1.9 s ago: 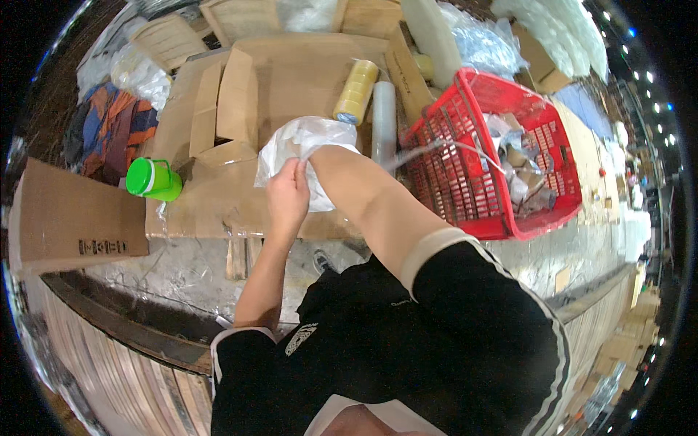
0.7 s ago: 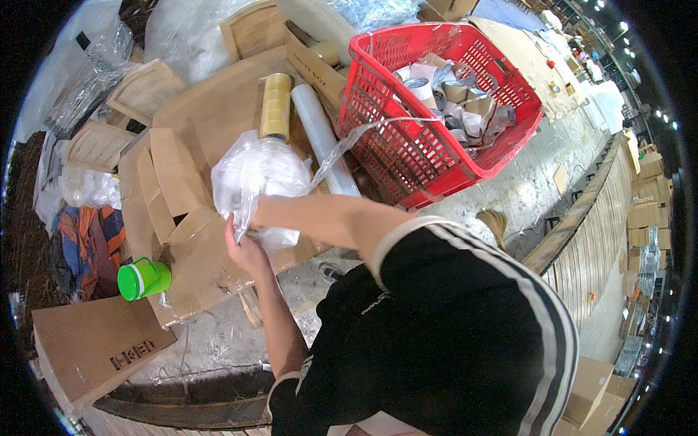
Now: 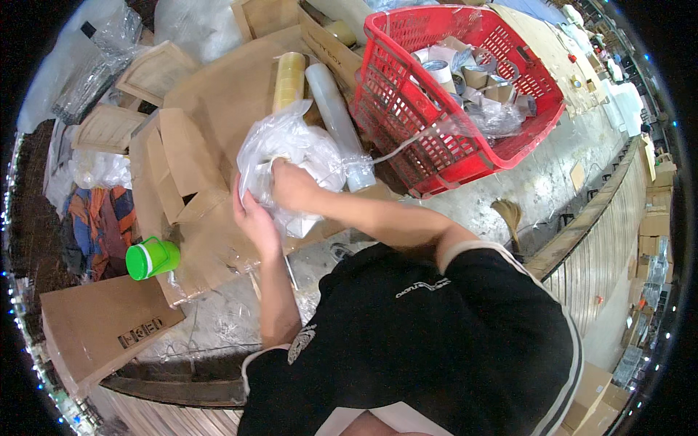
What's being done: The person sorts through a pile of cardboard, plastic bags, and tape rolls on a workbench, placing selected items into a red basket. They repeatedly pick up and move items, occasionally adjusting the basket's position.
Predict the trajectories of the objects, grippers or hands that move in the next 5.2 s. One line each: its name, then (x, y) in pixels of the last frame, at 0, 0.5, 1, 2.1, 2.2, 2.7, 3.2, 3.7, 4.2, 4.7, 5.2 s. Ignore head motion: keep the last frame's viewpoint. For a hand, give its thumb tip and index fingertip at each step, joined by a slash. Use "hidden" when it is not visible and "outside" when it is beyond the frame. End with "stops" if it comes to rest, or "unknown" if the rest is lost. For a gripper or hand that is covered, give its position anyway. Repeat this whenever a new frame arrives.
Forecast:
translucent plastic bag of white scraps: (290, 166) (280, 162) (283, 168) (363, 122) stops
red plastic basket: (456, 96) (456, 96) (456, 96) (459, 113) (459, 113) (454, 120) (454, 120) (473, 106) (483, 106) (483, 95) (482, 96)
bunch of white wrapping scraps: hidden hidden hidden (514, 47) (515, 49) (521, 48) (511, 72) (544, 67) stops
left hand: (248, 192)/(241, 175) (243, 201)/(242, 193) (256, 185)/(238, 175) (479, 139)/(470, 115) (478, 137)/(469, 113) (524, 77)/(505, 23) (492, 60)/(499, 63) (507, 130)/(506, 129) (483, 123)/(476, 120) (502, 125)/(497, 125) (502, 92)/(491, 89)
right hand: (272, 184)/(275, 172) (255, 194)/(253, 191) (490, 90)/(487, 77) (515, 31)/(509, 23) (514, 36)/(507, 28) (525, 9)/(514, 17) (525, 86)/(512, 67) (544, 72)/(539, 64) stops

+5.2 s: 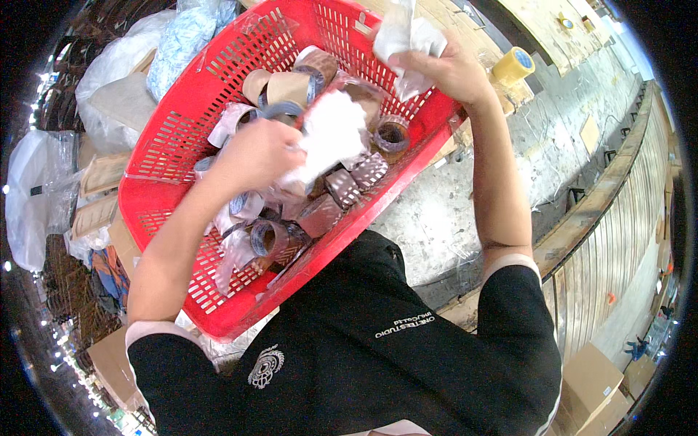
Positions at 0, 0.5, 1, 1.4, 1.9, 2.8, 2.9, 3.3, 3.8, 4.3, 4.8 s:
red plastic basket: (289, 163) (274, 168) stops
bunch of white wrapping scraps: (408, 46) (393, 57) (384, 52) outside outside (313, 35) (309, 20) (366, 38) (377, 14) outside (342, 6)
left hand: (299, 157)/(288, 155) (367, 45)/(359, 55) (366, 64)/outside (392, 97)/(371, 58) outside unknown
right hand: (397, 60)/(392, 49) (391, 41)/(372, 29) (360, 60)/(366, 54) outside outside (300, 38)/(279, 9) (292, 34)/(273, 2) (333, 45)/(309, 6) (342, 12)/outside unknown

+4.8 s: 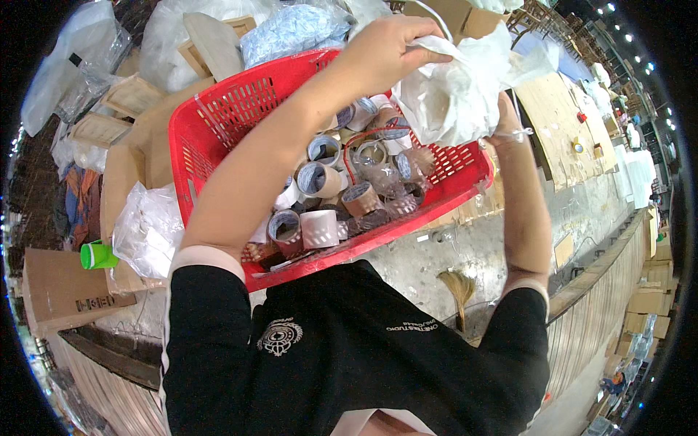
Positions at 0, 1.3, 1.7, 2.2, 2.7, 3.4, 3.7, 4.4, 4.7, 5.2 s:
translucent plastic bag of white scraps: (147, 229) (147, 229) (147, 229) (151, 259) (162, 243) (154, 233) (161, 228) (148, 225) stops
red plastic basket: (329, 169) (329, 169) (329, 169) (329, 169) (329, 169) (329, 169) (303, 171) (314, 170) (309, 166) (308, 166)
bunch of white wrapping scraps: (458, 89) (236, 221) (162, 251) (161, 213) hidden hidden hidden hidden hidden hidden
left hand: (448, 66)/(446, 45) (175, 260)/(108, 213) (139, 285)/(113, 240) (127, 226)/(130, 218) (142, 262)/(141, 256) (156, 233)/(134, 221) (154, 241)/(136, 229) (218, 246)/(192, 211) (224, 243)/(197, 214) (221, 240)/(198, 211)
right hand: (474, 71)/(454, 62) (293, 241)/(306, 187) (189, 250)/(196, 233) (158, 240)/(164, 223) (163, 236)/(166, 221) (150, 273)/(147, 257) (288, 116)/(290, 80) (279, 148)/(276, 129) (343, 173)/(334, 162) (286, 138)/(284, 128)

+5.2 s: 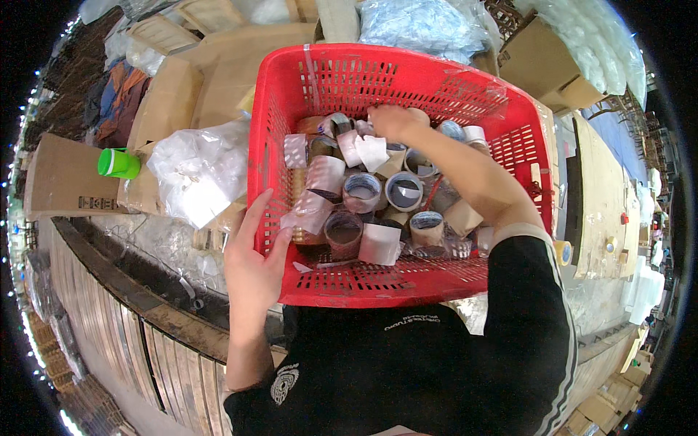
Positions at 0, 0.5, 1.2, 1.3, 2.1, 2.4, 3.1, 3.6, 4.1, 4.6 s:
crumpled white wrapping sheet: hidden (402, 154) (444, 121) (529, 102) (567, 198) (535, 185) (431, 82) (341, 212) (460, 168) (503, 373)
cardboard tape core: hidden hidden hidden hidden hidden hidden hidden hidden (376, 105) (431, 309)
left hand: (285, 232)/(270, 191) (287, 235)/(270, 194) (378, 198)/(350, 104) (461, 186)/(466, 130) (541, 222)/(550, 195) (437, 17)/outside (441, 41)/(451, 16) (142, 90)/(155, 78) (152, 167)/(156, 155) (338, 194)/(380, 149)
right hand: (374, 128)/(374, 116) (416, 157)/(412, 147) (491, 118)/(482, 84) (572, 106)/(543, 63) unknown

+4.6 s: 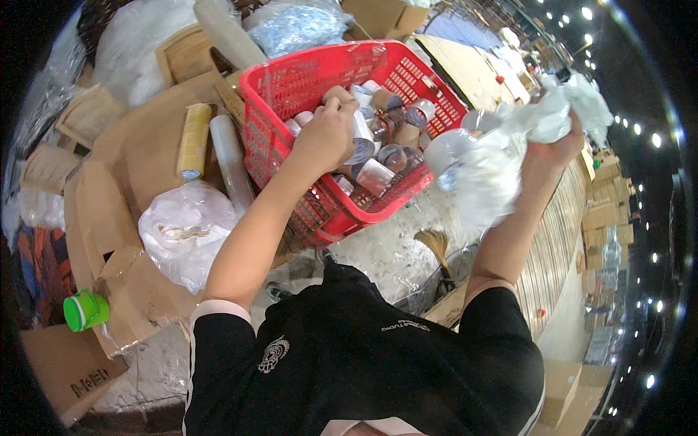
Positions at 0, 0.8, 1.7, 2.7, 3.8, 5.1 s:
crumpled white wrapping sheet: (507, 147) (434, 41) (553, 75) (218, 242) (178, 272) hidden
cardboard tape core: (449, 158) hidden (350, 119) hidden hidden hidden
left hand: (351, 140)/(365, 97) (447, 113)/(437, 95) (359, 144)/(344, 110) (247, 290)/(210, 253) (182, 289)/(168, 277) (183, 272)/(170, 263)
right hand: (568, 103)/(557, 83) (463, 40)/(474, 36) (547, 63)/(552, 63) (230, 263)/(214, 238) (195, 277)/(188, 266) (177, 271)/(177, 266)

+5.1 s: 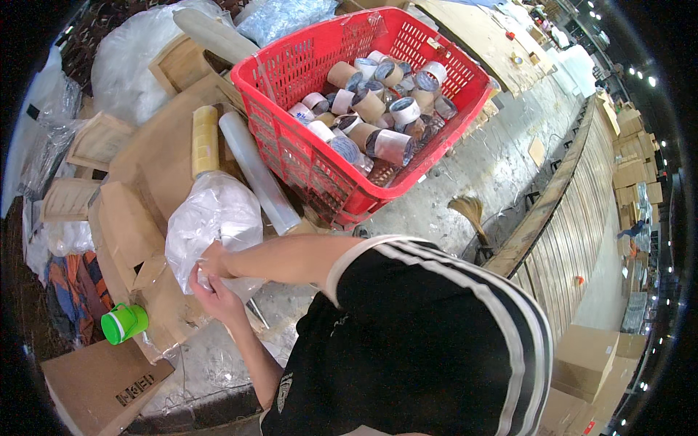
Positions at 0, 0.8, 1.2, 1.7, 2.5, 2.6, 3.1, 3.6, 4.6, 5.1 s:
translucent plastic bag of white scraps: (215, 229) (237, 196) (271, 197) (271, 197) (271, 197) (271, 197) (271, 197) (271, 197) (218, 260) (203, 256)
red plastic basket: (358, 112) (358, 112) (358, 112) (370, 113) (374, 124) (374, 123) (374, 122) (381, 117) (320, 128) (320, 128)
clear plastic film scrap: hidden hidden hidden hidden hidden hidden (413, 150) (369, 82) hidden hidden
left hand: (209, 273)/(196, 265) (212, 218)/(213, 211) (258, 152)/(266, 165) (295, 142)/(281, 159) (294, 137)/(282, 151) (297, 136)/(284, 152) (306, 128)/(289, 143) (294, 130)/(278, 145) (196, 267)/(169, 254) (184, 260)/(171, 245)
right hand: (207, 271)/(207, 266) (375, 105)/(372, 96) (375, 126)/(363, 125) (345, 128)/(339, 129) (392, 78)/(390, 75) (374, 76)/(372, 73) (385, 180)/(376, 188) (380, 66)/(376, 66) (216, 258)/(214, 261) (202, 241)/(196, 250)

